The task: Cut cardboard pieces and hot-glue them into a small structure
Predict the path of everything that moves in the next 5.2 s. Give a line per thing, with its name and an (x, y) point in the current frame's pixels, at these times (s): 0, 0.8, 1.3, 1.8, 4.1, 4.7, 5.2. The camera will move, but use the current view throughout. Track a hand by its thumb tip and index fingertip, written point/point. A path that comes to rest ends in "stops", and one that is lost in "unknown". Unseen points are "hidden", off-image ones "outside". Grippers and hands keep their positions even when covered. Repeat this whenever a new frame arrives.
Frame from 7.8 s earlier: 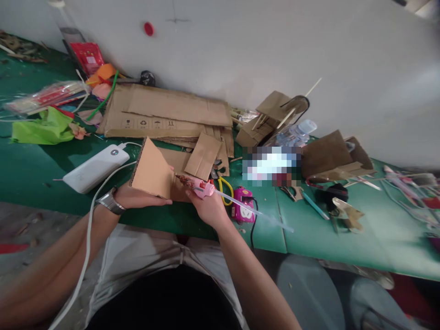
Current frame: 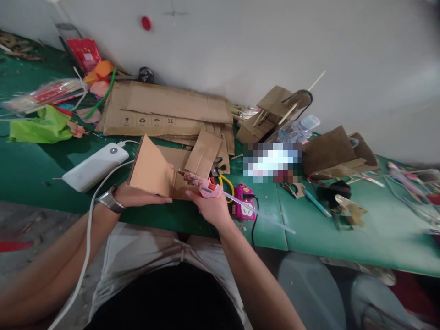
pink hot glue gun: (207, 187) (213, 181) (214, 179) (213, 181) (210, 184) stops
right hand: (185, 189)/(186, 181) (190, 187)/(201, 191) (198, 185)/(203, 191) (207, 178)/(205, 186) (190, 186)/(190, 180) (201, 181)/(195, 190) (197, 181)/(201, 188)

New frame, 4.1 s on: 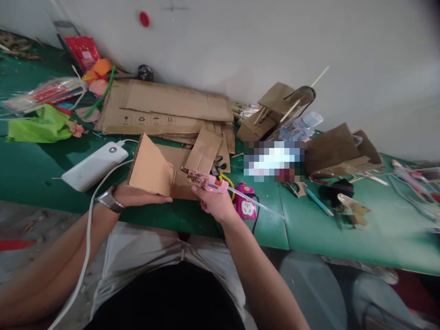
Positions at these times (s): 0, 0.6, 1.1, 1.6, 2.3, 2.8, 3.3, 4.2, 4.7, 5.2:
right hand: (190, 185)/(190, 179) (201, 180)/(195, 189) (197, 180)/(201, 187) (193, 183)/(197, 185) (190, 185)/(198, 188) (189, 186)/(189, 180) (189, 187)/(189, 180) (189, 187)/(196, 187) (191, 185)/(198, 186) (191, 185)/(193, 180)

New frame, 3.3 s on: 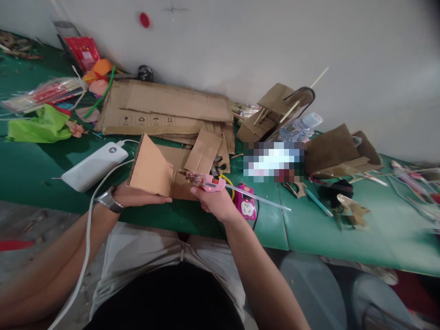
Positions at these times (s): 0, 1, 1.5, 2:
right hand: (189, 187)/(189, 181) (189, 187)/(195, 188) (191, 186)/(198, 186) (190, 185)/(193, 180)

